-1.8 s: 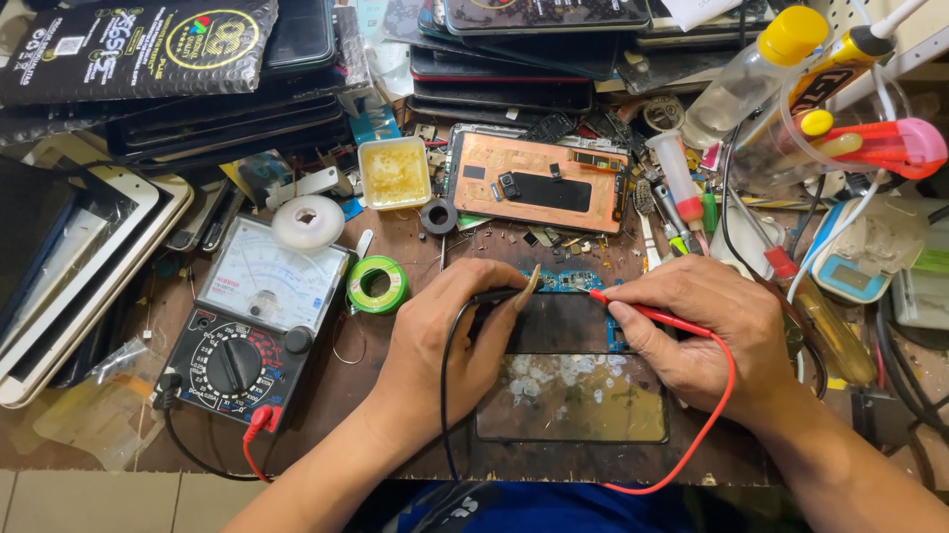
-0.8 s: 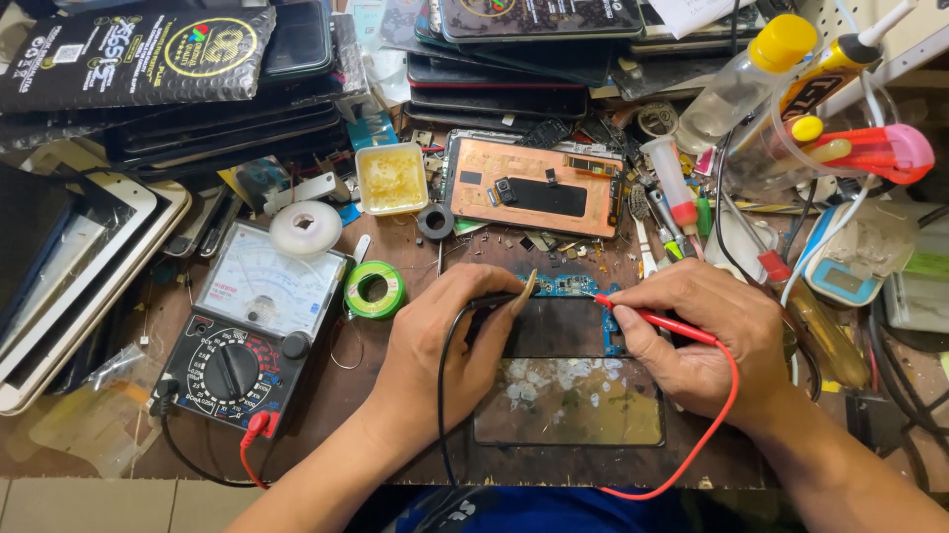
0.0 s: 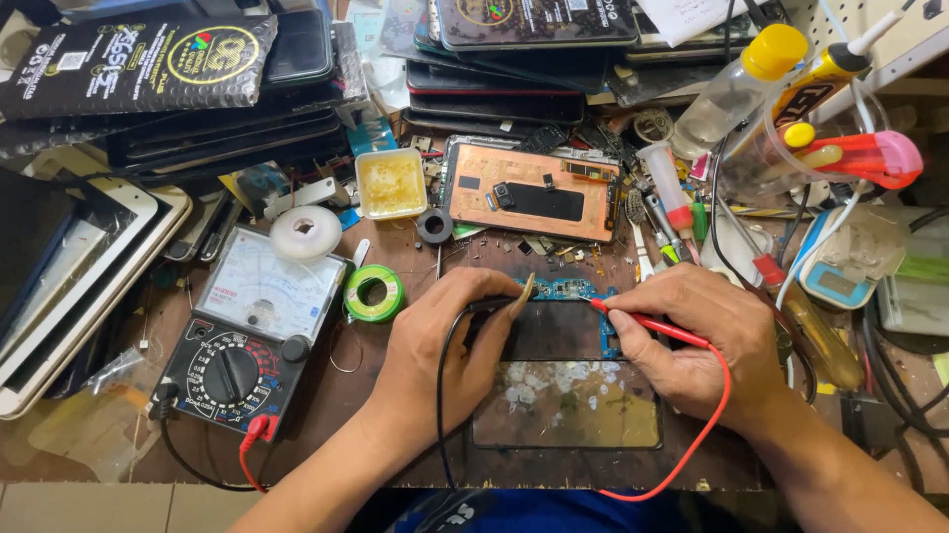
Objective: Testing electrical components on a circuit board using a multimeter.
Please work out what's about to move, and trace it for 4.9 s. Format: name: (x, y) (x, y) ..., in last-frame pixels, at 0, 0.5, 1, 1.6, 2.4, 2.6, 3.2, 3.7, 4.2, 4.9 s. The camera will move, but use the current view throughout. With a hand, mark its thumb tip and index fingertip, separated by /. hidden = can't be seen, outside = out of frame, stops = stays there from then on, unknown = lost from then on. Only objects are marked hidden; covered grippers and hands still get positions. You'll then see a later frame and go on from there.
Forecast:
red multimeter probe: (649, 323) (649, 323) (645, 328) (647, 322) (634, 295) stops
right hand: (615, 310)/(609, 311) (616, 309)/(609, 309) (610, 315)/(608, 310) (613, 307)/(609, 297) (602, 295)/(600, 294) stops

